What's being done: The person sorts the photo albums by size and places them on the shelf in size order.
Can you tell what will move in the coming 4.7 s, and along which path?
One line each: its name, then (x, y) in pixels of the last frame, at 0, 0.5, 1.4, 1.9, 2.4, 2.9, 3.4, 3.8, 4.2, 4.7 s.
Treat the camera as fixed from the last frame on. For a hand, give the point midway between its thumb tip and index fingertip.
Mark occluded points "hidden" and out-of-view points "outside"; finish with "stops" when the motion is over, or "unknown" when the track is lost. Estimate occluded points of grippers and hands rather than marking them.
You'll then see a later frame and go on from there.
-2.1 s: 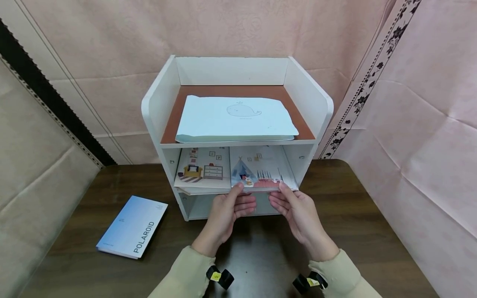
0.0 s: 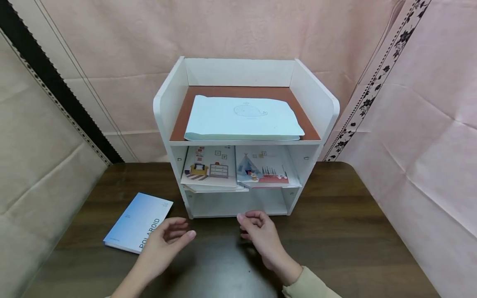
blue Polaroid photo album: (139, 223) (139, 223) (143, 222) (147, 223) (153, 224) (154, 227) (153, 235) (162, 245) (175, 252) (196, 250)
left hand: (187, 224) (160, 219) (131, 214) (133, 219) (137, 223) (135, 228) (137, 237) (145, 244) (149, 248) (168, 246)
right hand: (240, 214) (214, 223) (181, 224) (171, 230) (166, 234) (169, 235) (167, 237) (175, 238) (187, 243) (207, 239)

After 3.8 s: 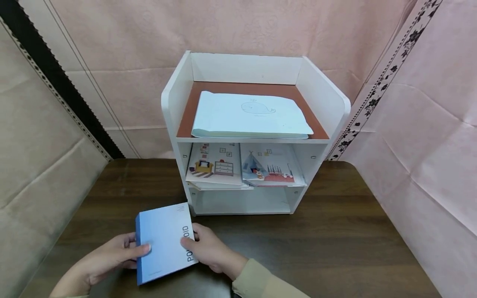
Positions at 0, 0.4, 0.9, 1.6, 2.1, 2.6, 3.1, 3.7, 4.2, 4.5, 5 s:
blue Polaroid photo album: (165, 243) (179, 249) (200, 248) (225, 234) (231, 222) (232, 216) (229, 214) (223, 207) (222, 207) (221, 205) (219, 199)
left hand: (148, 241) (152, 245) (171, 243) (195, 234) (207, 226) (214, 224) (210, 221) (202, 215) (203, 220) (201, 220) (204, 213)
right hand: (179, 236) (190, 240) (211, 237) (237, 225) (242, 217) (244, 212) (240, 213) (233, 219) (233, 221) (231, 221) (229, 216)

